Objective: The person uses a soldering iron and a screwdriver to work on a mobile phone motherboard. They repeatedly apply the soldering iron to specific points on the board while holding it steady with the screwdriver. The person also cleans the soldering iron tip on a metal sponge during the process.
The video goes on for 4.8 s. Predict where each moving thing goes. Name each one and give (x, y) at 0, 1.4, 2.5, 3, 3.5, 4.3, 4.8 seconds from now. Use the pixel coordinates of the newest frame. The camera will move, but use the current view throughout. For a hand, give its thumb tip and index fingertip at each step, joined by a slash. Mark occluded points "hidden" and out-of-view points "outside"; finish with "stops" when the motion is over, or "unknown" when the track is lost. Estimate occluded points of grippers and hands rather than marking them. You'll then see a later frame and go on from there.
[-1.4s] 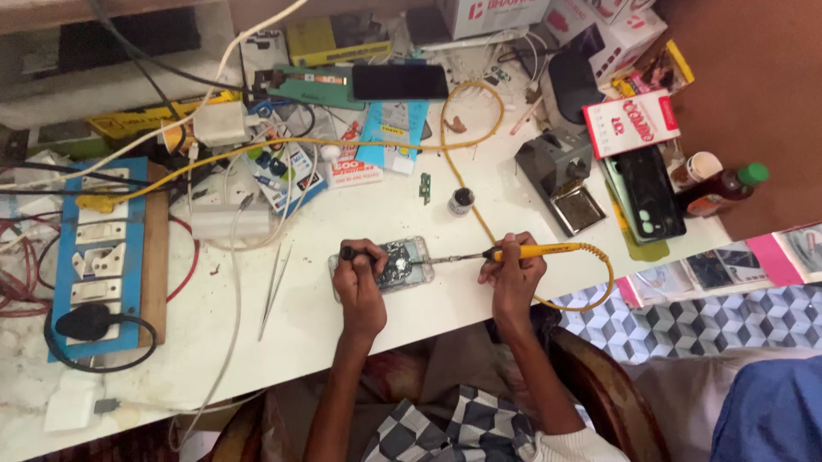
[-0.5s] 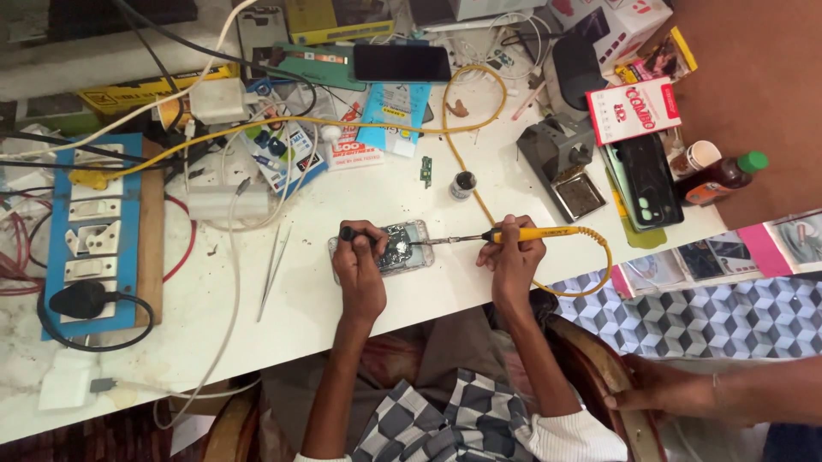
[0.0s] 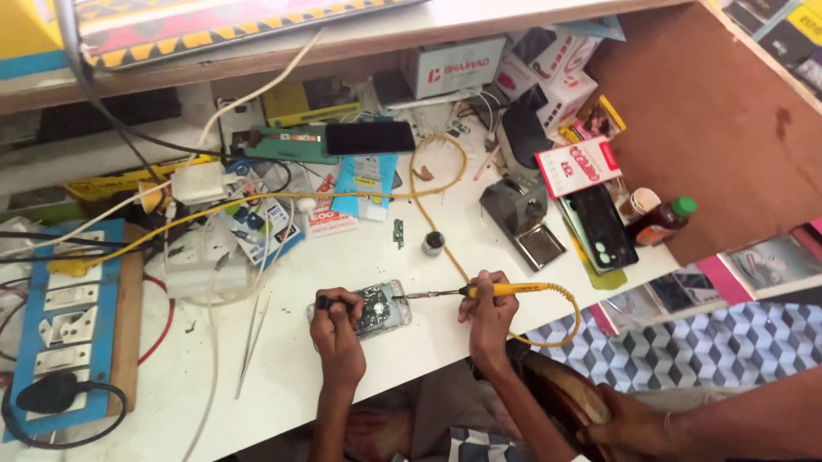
right hand: (485, 272)/(477, 288) (498, 275)/(489, 286) (504, 276)/(496, 287) (484, 276)/(479, 289) (484, 277)/(480, 288) (483, 273)/(481, 287) (485, 269)/(481, 285)

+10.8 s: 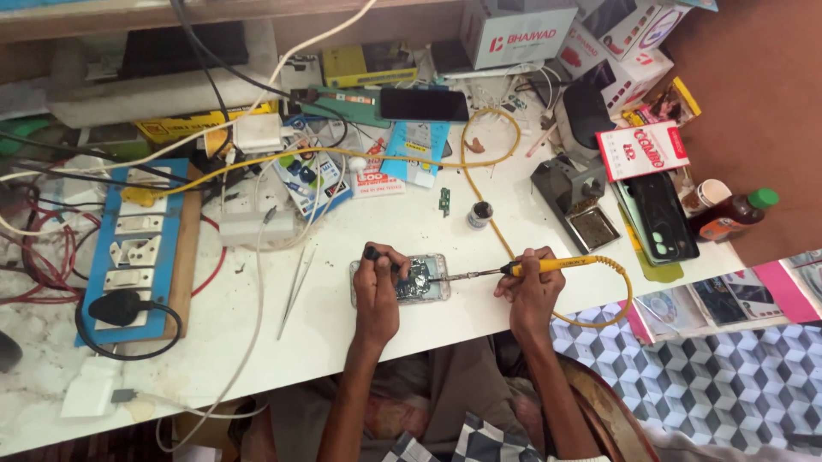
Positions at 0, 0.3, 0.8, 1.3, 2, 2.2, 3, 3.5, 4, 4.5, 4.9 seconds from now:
yellow soldering iron: (527, 267) (528, 267) (526, 267) (531, 268) (533, 263) (537, 261) (524, 263) (541, 259) (549, 271) (525, 263) (535, 264)
right hand: (531, 251)/(523, 266) (531, 250)/(522, 267) (529, 251)/(520, 266) (537, 252)/(526, 266) (537, 249)/(528, 258) (544, 246)/(533, 261) (525, 250)/(519, 264) (545, 247)/(534, 255) (556, 259)/(544, 265) (526, 249)/(518, 265) (535, 253)/(528, 265)

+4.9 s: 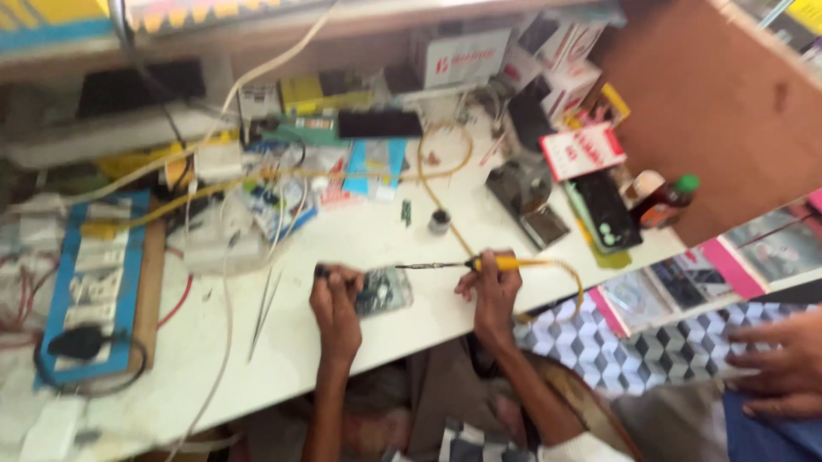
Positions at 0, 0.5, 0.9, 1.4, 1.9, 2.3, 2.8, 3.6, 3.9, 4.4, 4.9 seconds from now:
yellow soldering iron: (489, 263) (521, 266) (540, 262) (487, 272) stops
right hand: (489, 253)/(484, 264) (527, 253)/(515, 265) (546, 248)/(531, 260) (487, 258)/(481, 273) stops

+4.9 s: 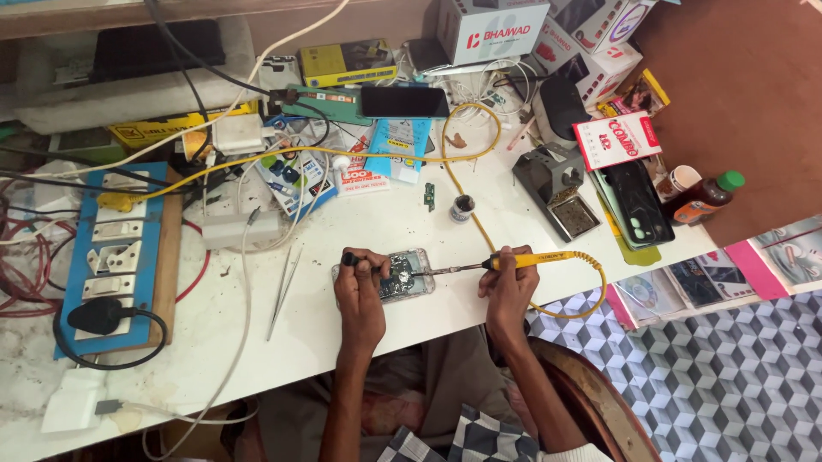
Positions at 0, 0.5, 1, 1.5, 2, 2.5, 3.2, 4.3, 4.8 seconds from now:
black screwdriver: (358, 262) (357, 264) (360, 265) (358, 264) (379, 261) (355, 265) (364, 257) (373, 239) (361, 242)
left hand: (360, 259)/(377, 268) (360, 261)/(376, 270) (361, 259)/(381, 269) (361, 262)/(377, 271) (380, 252)/(391, 268) (358, 259)/(371, 269) (370, 257)/(381, 265) (377, 232)/(389, 249) (364, 236)/(379, 249)

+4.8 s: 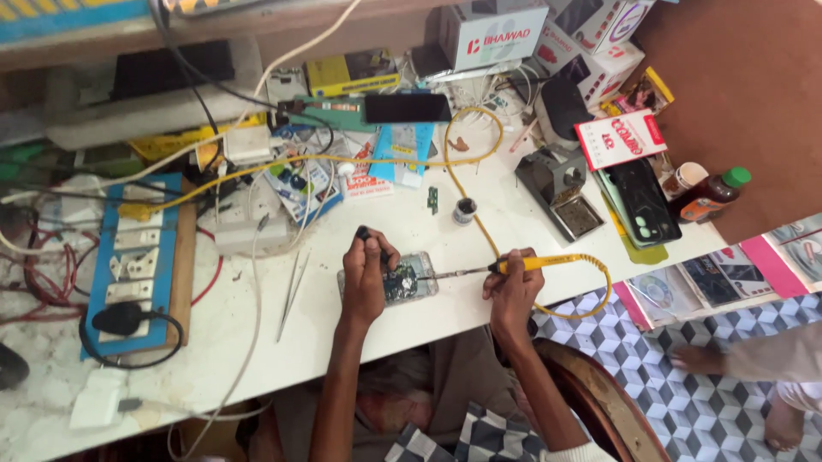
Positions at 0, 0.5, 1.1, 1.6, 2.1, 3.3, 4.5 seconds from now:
black screwdriver: (371, 243) (364, 260) (366, 262) (368, 252) (446, 201) hidden (329, 294)
left hand: (374, 236)/(388, 249) (365, 255)/(383, 265) (367, 257)/(385, 268) (369, 243)/(384, 250) (463, 229)/(445, 190) (430, 210)/(425, 186) (329, 291)/(319, 266)

